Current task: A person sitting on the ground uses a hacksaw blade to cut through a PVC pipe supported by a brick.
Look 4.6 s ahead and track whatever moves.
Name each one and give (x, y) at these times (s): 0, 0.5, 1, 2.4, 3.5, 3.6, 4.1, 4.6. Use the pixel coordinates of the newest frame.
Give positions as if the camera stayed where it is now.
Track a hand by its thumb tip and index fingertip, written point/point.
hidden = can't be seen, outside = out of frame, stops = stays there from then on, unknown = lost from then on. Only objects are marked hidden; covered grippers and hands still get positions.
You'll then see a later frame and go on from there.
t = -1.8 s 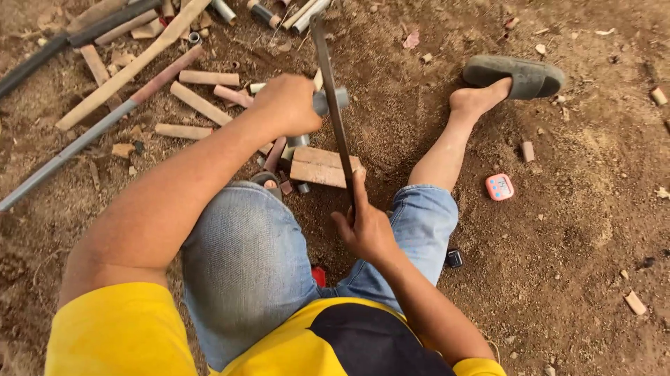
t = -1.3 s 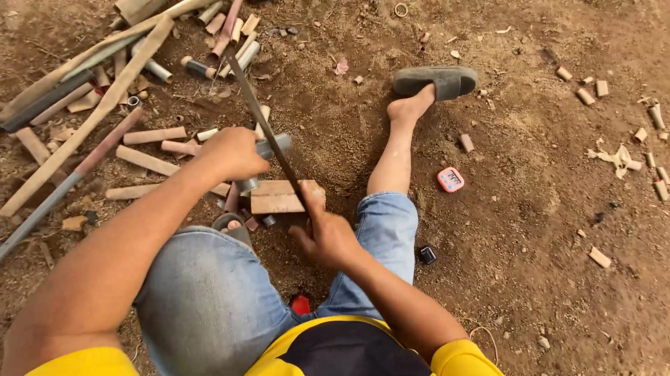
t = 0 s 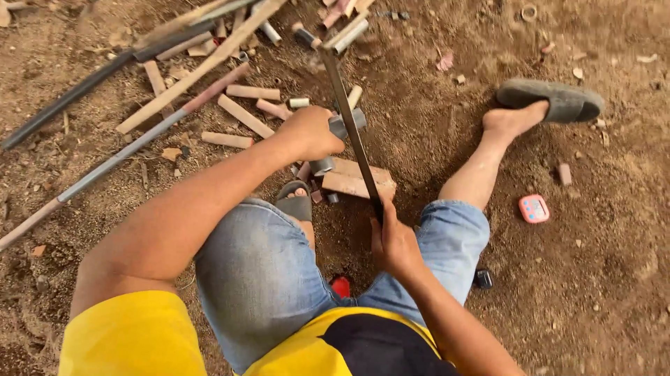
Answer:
hacksaw blade with black grip: (353, 134) (350, 128) (352, 126) (354, 145) (358, 133) (356, 120) (352, 141) (364, 141)
gray PVC pipe with fitting: (337, 126) (337, 125) (344, 145) (339, 131) (345, 140) (347, 141) (346, 143) (347, 136)
right hand: (377, 222)/(379, 191) (373, 226)/(376, 196) (372, 216)/(375, 185) (371, 233)/(375, 205) (388, 215)/(360, 219) (389, 210)/(363, 202) (373, 222)/(355, 229) (384, 221)/(356, 232)

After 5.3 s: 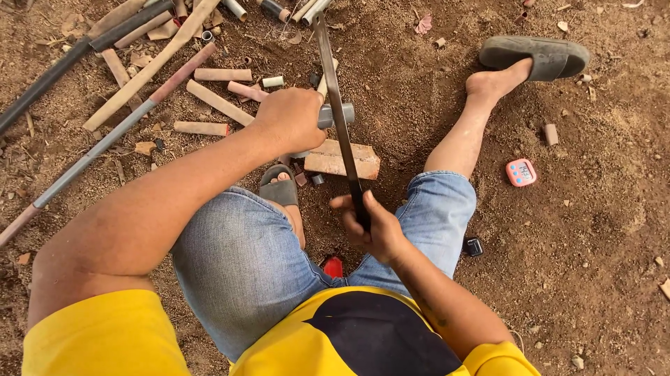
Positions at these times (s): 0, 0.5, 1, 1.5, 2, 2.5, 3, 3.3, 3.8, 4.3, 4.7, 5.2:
hacksaw blade with black grip: (339, 118) (336, 107) (335, 100) (335, 100) (336, 111) (336, 122) (332, 112) (336, 115) (341, 126) (341, 115) (341, 99) (337, 93)
gray PVC pipe with fitting: (326, 117) (325, 118) (325, 119) (326, 120) (325, 118) (324, 110) (317, 100) (316, 89) (320, 98) (326, 107) stops
left hand: (313, 130)/(309, 118) (311, 131)/(308, 117) (310, 133)/(309, 120) (311, 135)/(309, 124) (322, 138)/(309, 116) (325, 134)/(311, 126) (318, 125)/(312, 120) (319, 114)/(312, 106) (324, 121)/(314, 115) (323, 132)/(314, 122) stops
right hand: (372, 189)/(333, 200) (363, 181)/(329, 191) (361, 178)/(330, 191) (361, 177)/(332, 194) (361, 185)/(332, 205) (357, 190)/(333, 201) (358, 181)/(333, 196) (365, 192)/(342, 206) (376, 203)/(352, 215) (374, 194)/(348, 209) (371, 184)/(343, 199) (368, 181)/(340, 196)

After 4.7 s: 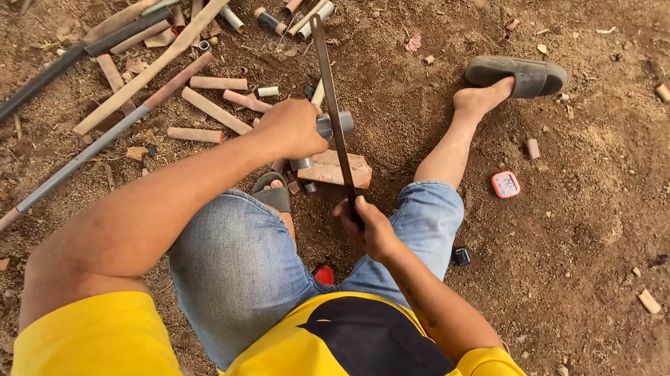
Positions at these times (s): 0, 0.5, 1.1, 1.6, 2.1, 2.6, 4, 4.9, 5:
hacksaw blade with black grip: (334, 115) (330, 109) (334, 144) (334, 143) (339, 137) (333, 148) (328, 131) (325, 118) (327, 124)
right hand: (364, 197)/(337, 211) (361, 193)/(334, 209) (362, 215)/(336, 233) (363, 217)/(338, 232) (364, 215)/(340, 231) (357, 208)/(334, 227) (354, 201)/(331, 220) (352, 190)/(328, 211) (356, 202)/(333, 221)

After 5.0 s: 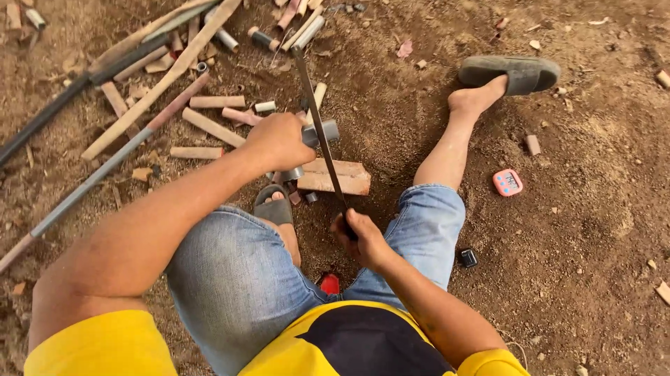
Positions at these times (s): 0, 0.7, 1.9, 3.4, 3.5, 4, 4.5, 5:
hacksaw blade with black grip: (321, 136) (327, 139) (331, 130) (331, 150) (330, 133) (331, 136) (335, 147) (340, 151)
gray PVC pipe with fitting: (310, 135) (316, 141) (320, 140) (319, 144) (320, 143) stops
left hand: (308, 157)/(297, 148) (311, 161)/(305, 147) (312, 158)/(305, 151) (312, 163)/(306, 153) (311, 162)/(306, 151) stops
right hand: (353, 210)/(332, 230) (360, 212)/(337, 235) (359, 206)/(334, 229) (360, 217)/(338, 238) (356, 206)/(330, 229) (360, 213)/(337, 234) (365, 221)/(343, 242) (369, 222)/(348, 244)

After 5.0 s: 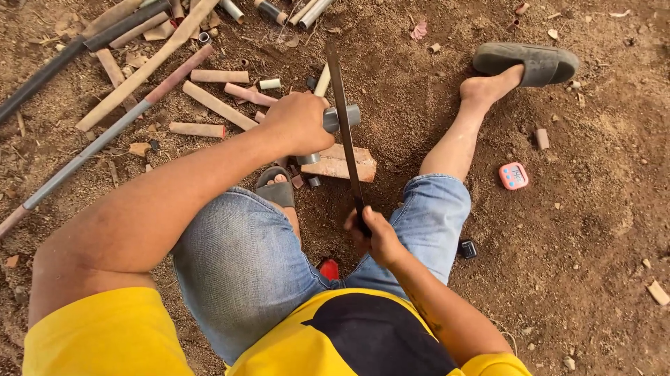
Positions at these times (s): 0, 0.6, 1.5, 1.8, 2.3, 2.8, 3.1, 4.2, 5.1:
hacksaw blade with black grip: (345, 132) (343, 113) (345, 154) (341, 119) (340, 109) (342, 108) (350, 150) (346, 144) (338, 132)
right hand: (371, 206)/(347, 227) (369, 194)/(343, 215) (370, 220)/(349, 239) (365, 198)/(340, 220) (361, 192)/(335, 214) (367, 192)/(340, 214) (374, 219)/(350, 238) (369, 214)/(347, 236) (364, 210)/(345, 230)

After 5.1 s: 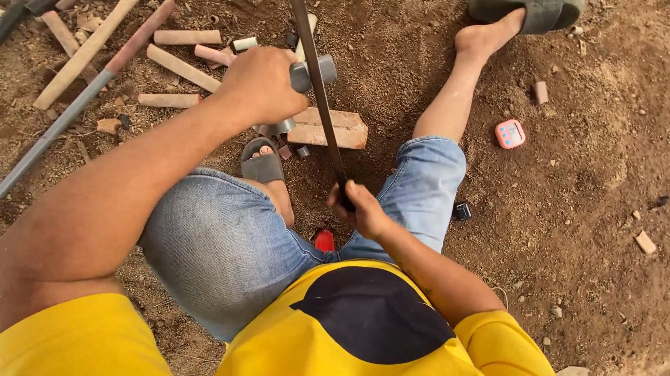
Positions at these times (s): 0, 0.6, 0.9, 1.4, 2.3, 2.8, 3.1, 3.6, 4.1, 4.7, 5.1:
hacksaw blade with black grip: (319, 94) (328, 115) (324, 70) (327, 73) (325, 86) (341, 90) (348, 83) (326, 82) (321, 95) (323, 95) (327, 109)
left hand: (291, 99)/(284, 96) (287, 102)/(286, 97) (290, 102)/(287, 100) (296, 104)/(292, 90) (293, 93)/(290, 90) (298, 97)/(292, 90) (304, 100)/(302, 77) (300, 105)/(299, 85) (295, 104)/(288, 84) (300, 114)/(290, 92) (303, 115)/(292, 95)
right hand: (352, 182)/(332, 203) (355, 193)/(335, 212) (352, 162)/(328, 186) (352, 166)/(323, 188) (355, 178)/(336, 200) (368, 177)/(345, 199) (373, 177)/(344, 197) (361, 173)/(333, 195) (355, 180)/(326, 195) (359, 176)/(337, 190) (362, 183)/(339, 197)

